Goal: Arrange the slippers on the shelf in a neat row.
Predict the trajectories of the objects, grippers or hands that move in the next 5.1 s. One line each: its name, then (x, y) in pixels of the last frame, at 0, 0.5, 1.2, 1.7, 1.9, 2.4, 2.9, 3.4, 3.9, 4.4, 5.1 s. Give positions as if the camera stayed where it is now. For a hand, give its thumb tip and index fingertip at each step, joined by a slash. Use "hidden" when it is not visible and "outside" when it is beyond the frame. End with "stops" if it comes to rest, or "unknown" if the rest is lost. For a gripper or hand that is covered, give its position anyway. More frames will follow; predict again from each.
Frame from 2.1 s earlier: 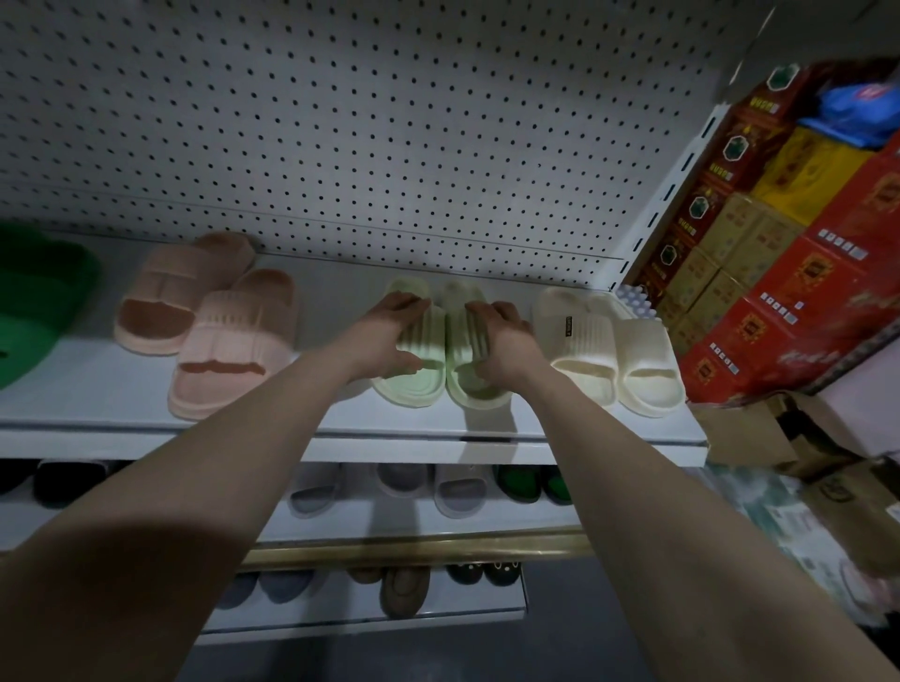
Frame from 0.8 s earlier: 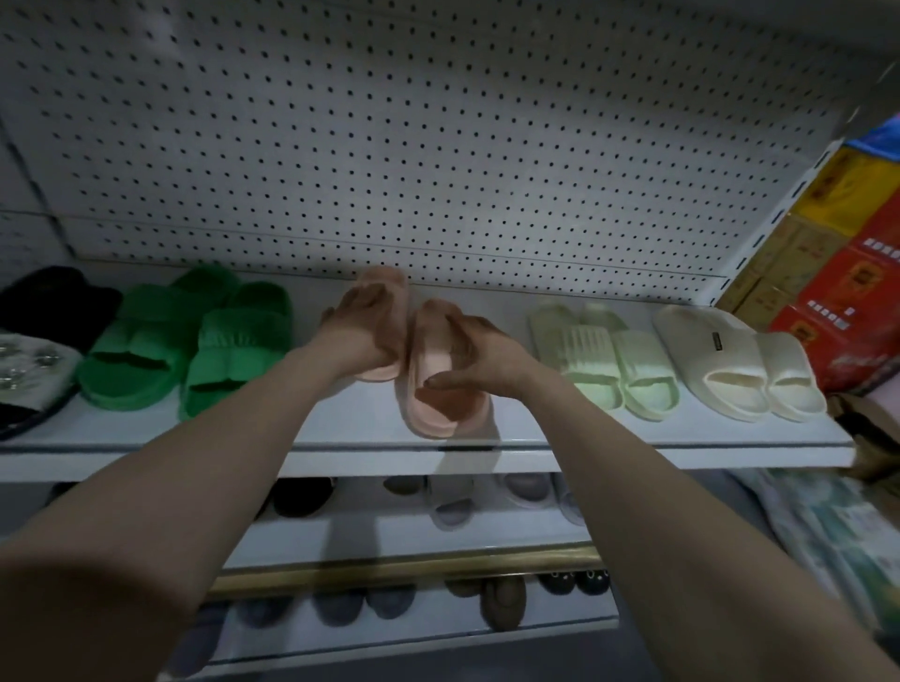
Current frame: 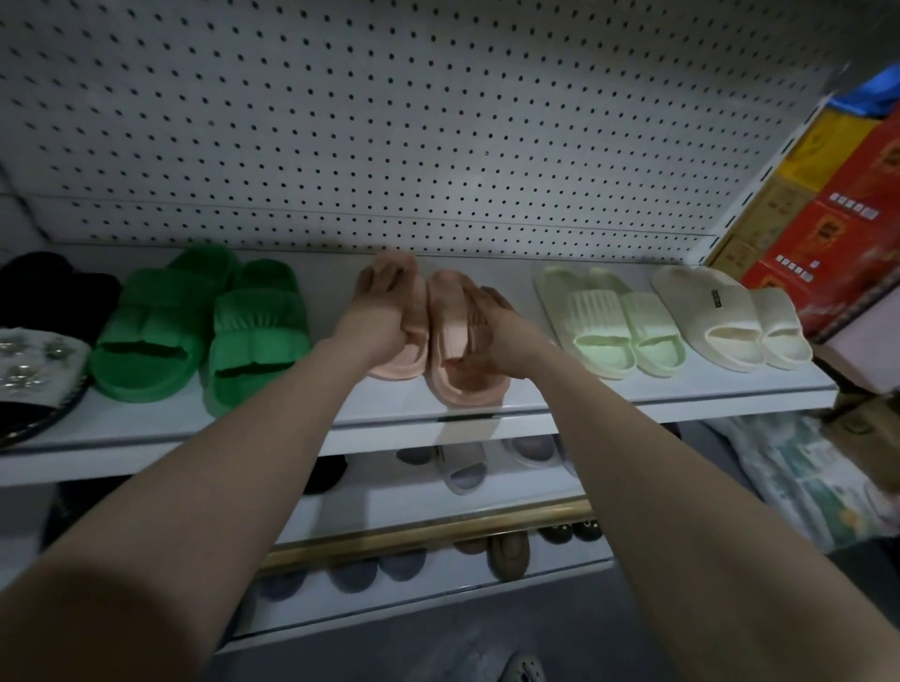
pink slide slipper: (398, 316) (394, 334) (421, 315) (424, 315) (423, 320) (433, 322) stops
pink slide slipper: (463, 339) (460, 337) (481, 318) (484, 314) (484, 318) (494, 321) stops
left hand: (414, 332)/(412, 270) (423, 360)/(413, 274) (447, 332)/(442, 278) (445, 334)/(440, 272) (445, 343)/(434, 271) (457, 347)/(442, 271) (455, 344)/(445, 270) (453, 346)/(446, 271) (419, 315)/(421, 264) (187, 317)/(209, 267) (162, 348)/(187, 273)
right hand: (450, 366)/(472, 277) (452, 361)/(478, 281) (466, 320)/(489, 289) (467, 326)/(487, 267) (476, 338)/(485, 269) (486, 336)/(503, 276) (486, 336)/(501, 276) (484, 341)/(495, 268) (462, 309)/(470, 272) (253, 303)/(269, 263) (219, 359)/(246, 279)

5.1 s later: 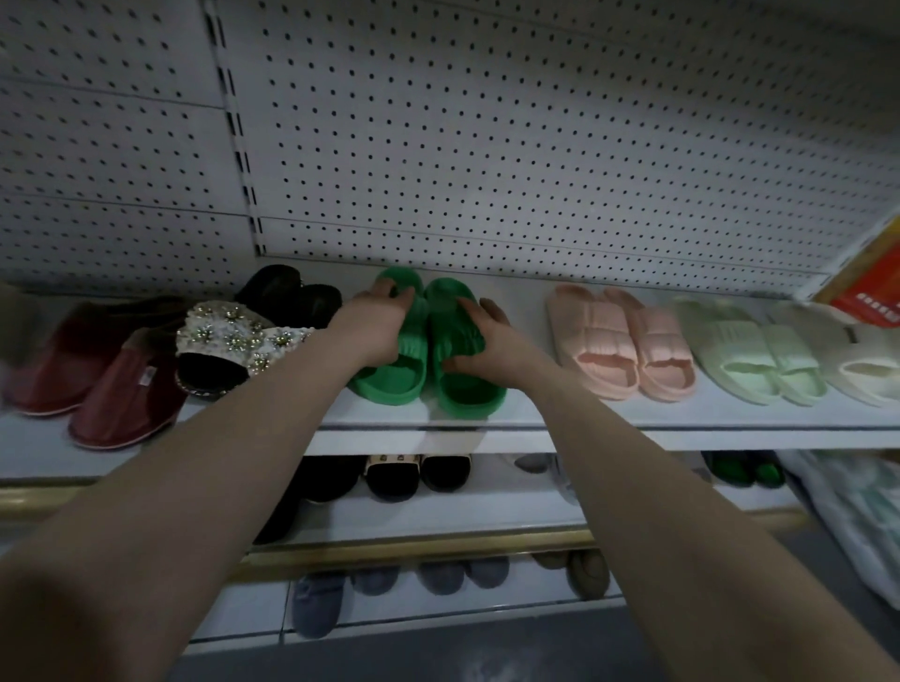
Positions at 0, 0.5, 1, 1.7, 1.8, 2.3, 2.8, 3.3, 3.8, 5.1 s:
dark green slide slipper: (397, 337) (422, 353) (433, 344) (451, 335) (451, 335) (446, 337) (445, 334) (449, 333) (446, 326) (446, 326)
dark green slide slipper: (461, 347) (486, 354) (498, 347) (513, 337) (512, 338) (506, 341) (503, 338) (508, 337) stops
black sandal with beaded strap: (288, 347) (288, 347) (288, 347) (288, 347) (288, 347) (288, 347) (288, 347) (288, 347) (288, 347) (330, 346)
left hand: (387, 351)/(406, 288) (430, 369)/(437, 303) (431, 365)/(440, 292) (456, 358)/(456, 287) (460, 363)/(457, 288) (458, 367)/(454, 289) (454, 364)/(451, 286) (462, 356)/(455, 287) (364, 314)/(364, 260) (236, 363)/(250, 300)
right hand: (449, 363)/(464, 297) (479, 372)/(493, 306) (502, 375)/(511, 299) (526, 363)/(523, 293) (525, 365)/(520, 295) (519, 370)/(514, 298) (516, 365)/(514, 294) (505, 347)/(503, 283) (417, 324)/(419, 272) (322, 384)/(339, 319)

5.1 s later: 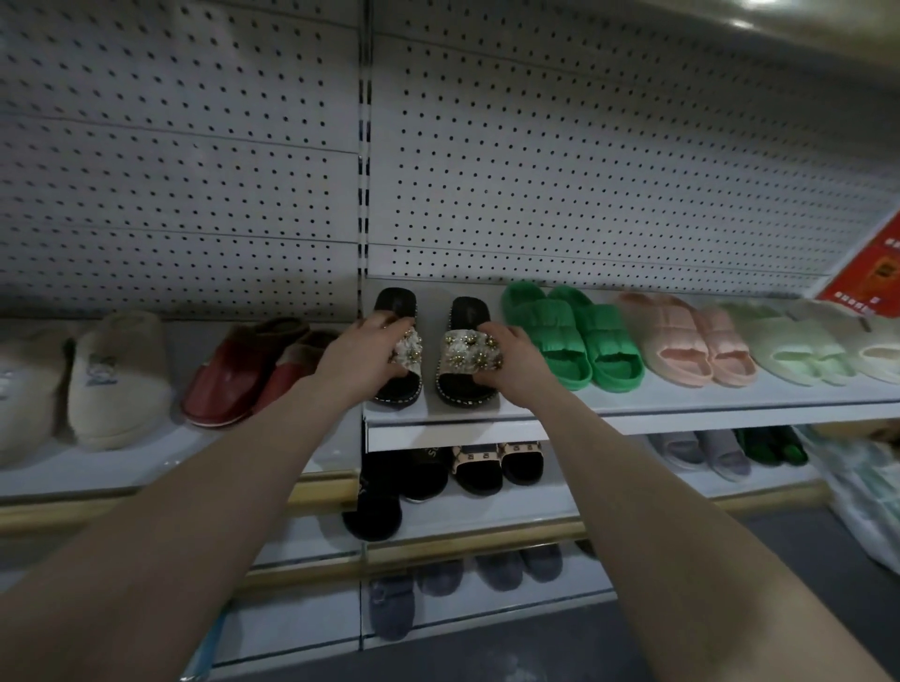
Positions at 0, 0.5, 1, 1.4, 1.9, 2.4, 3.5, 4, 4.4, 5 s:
black sandal with beaded strap: (397, 349) (421, 335) (422, 329) (421, 333) (420, 334) (422, 332) (415, 332) stops
black sandal with beaded strap: (468, 352) (472, 339) (473, 330) stops
red fur-lined slipper: (236, 371) (236, 371) (236, 371) (236, 371) (236, 371) (236, 371) (236, 371) (234, 372) (243, 378) (241, 389)
red fur-lined slipper: (292, 370) (292, 370) (292, 370) (292, 370) (292, 370) (292, 370) (292, 370) (280, 386) (291, 386) (295, 383)
left hand: (406, 369)/(409, 315) (433, 355)/(435, 302) (431, 354)/(434, 299) (424, 358)/(434, 304) (427, 361)/(432, 306) (434, 338)/(429, 299) (290, 327)/(297, 308) (230, 357)/(248, 326) (251, 364)/(260, 325) (229, 418)/(254, 337)
right hand: (477, 383)/(481, 328) (492, 363)/(487, 313) (492, 354)/(487, 307) (492, 351)/(486, 311) (491, 349)/(487, 309) (492, 345)/(476, 305) (369, 320)/(343, 297) (272, 358)/(289, 334) (271, 385)/(323, 341) (279, 380)/(307, 337)

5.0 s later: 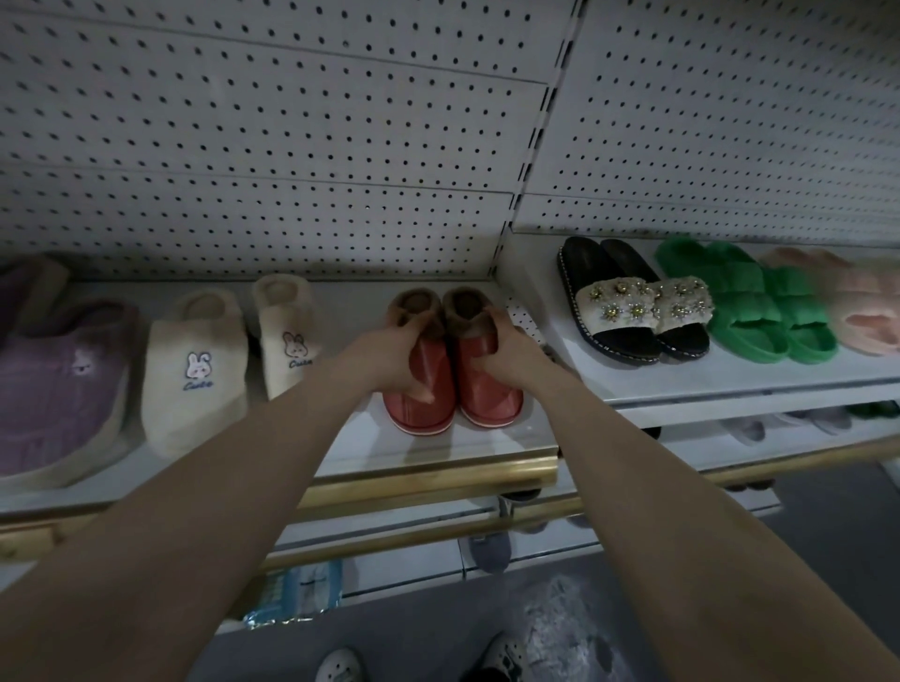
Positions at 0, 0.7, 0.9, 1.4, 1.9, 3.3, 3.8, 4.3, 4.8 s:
cream bunny slipper: (195, 370) (195, 370) (195, 370) (195, 370) (195, 370) (246, 367) (242, 366) (237, 364) (233, 363)
cream bunny slipper: (291, 339) (291, 339) (291, 339) (291, 339) (291, 339) (319, 374) (302, 365) (301, 365) (290, 365)
left hand: (429, 398)/(432, 308) (429, 396)/(428, 306) (430, 395)/(429, 306) (429, 395)/(427, 305) (334, 364)/(327, 294) (262, 409)/(250, 312) (257, 399)/(232, 309) (244, 395)/(235, 304) (162, 384)/(183, 329)
right hand: (471, 356)/(485, 306) (472, 356)/(500, 302) (473, 357)/(499, 301) (481, 356)/(502, 312) (410, 339)/(406, 287) (287, 357)/(331, 316) (276, 363)/(317, 303) (276, 363)/(326, 314) (232, 344)/(235, 308)

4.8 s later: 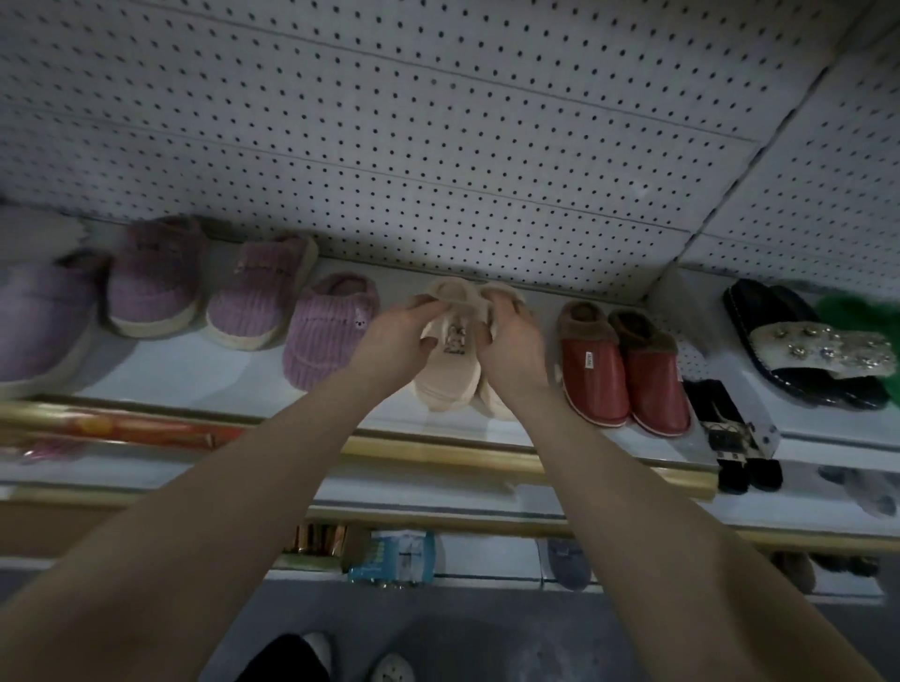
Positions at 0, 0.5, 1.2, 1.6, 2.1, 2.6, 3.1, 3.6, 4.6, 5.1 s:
purple ribbed slipper: (330, 332) (330, 332) (329, 338) (333, 338) (333, 335) (345, 328) (344, 326) (345, 328) (343, 326) (351, 323)
purple ribbed slipper: (260, 291) (260, 291) (263, 288) (260, 301) (270, 327) (279, 324) (278, 322) (277, 320) (274, 317) (263, 309)
left hand: (428, 345)/(448, 306) (302, 303)/(316, 276) (280, 301)/(272, 236) (276, 319)/(275, 247) (266, 366)/(280, 266) (269, 367)/(277, 261) (281, 370)/(285, 267) (280, 370)/(284, 263) (257, 328)/(271, 283) (152, 331)/(155, 265)
right hand: (483, 324)/(485, 295) (367, 312)/(374, 282) (279, 358)/(333, 284) (283, 368)/(338, 298) (280, 365)/(340, 298) (303, 349)/(370, 296) (290, 365)/(364, 284) (293, 359)/(361, 285) (306, 331)/(339, 280) (214, 300)/(221, 252)

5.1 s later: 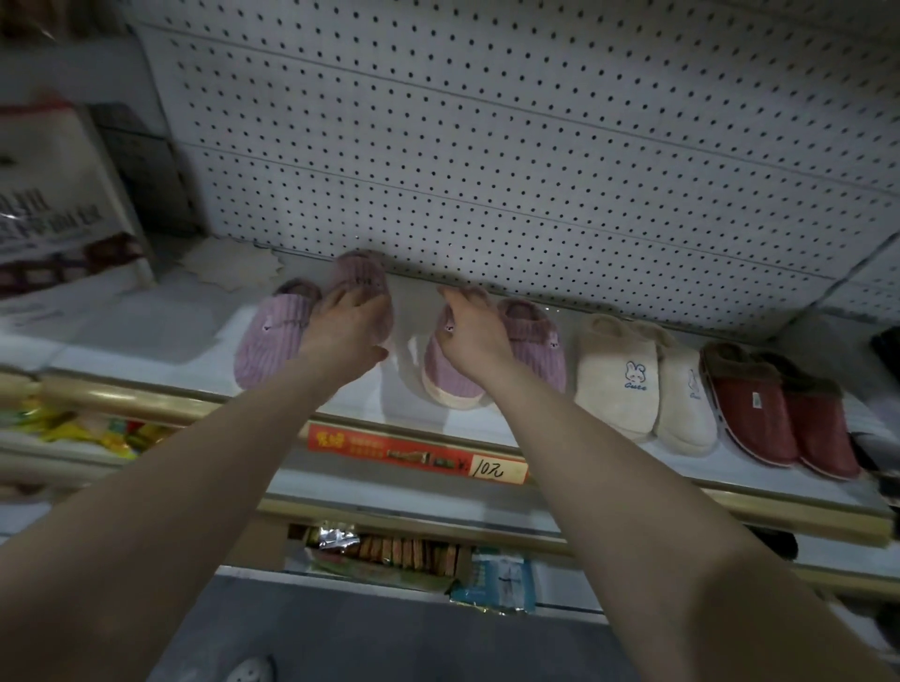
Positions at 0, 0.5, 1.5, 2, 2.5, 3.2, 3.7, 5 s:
purple ribbed slipper: (363, 293) (352, 301) (355, 319) (335, 336) (335, 324) (357, 311) (344, 310) (332, 309)
purple ribbed slipper: (274, 335) (279, 344) (284, 322) (272, 320) (274, 311) (294, 295) (280, 293) (275, 295)
left hand: (381, 357)/(384, 299) (300, 385)/(309, 292) (300, 372)/(317, 279) (295, 377)/(317, 282) (300, 379)/(320, 276) (316, 354)/(332, 273) (302, 351)/(323, 284) (417, 414)/(456, 366)
right hand: (442, 332)/(443, 290) (359, 298)/(360, 275) (348, 312)/(365, 271) (326, 349)/(358, 287) (326, 352)/(374, 293) (346, 341)/(391, 286) (340, 347)/(386, 289) (460, 429)/(500, 386)

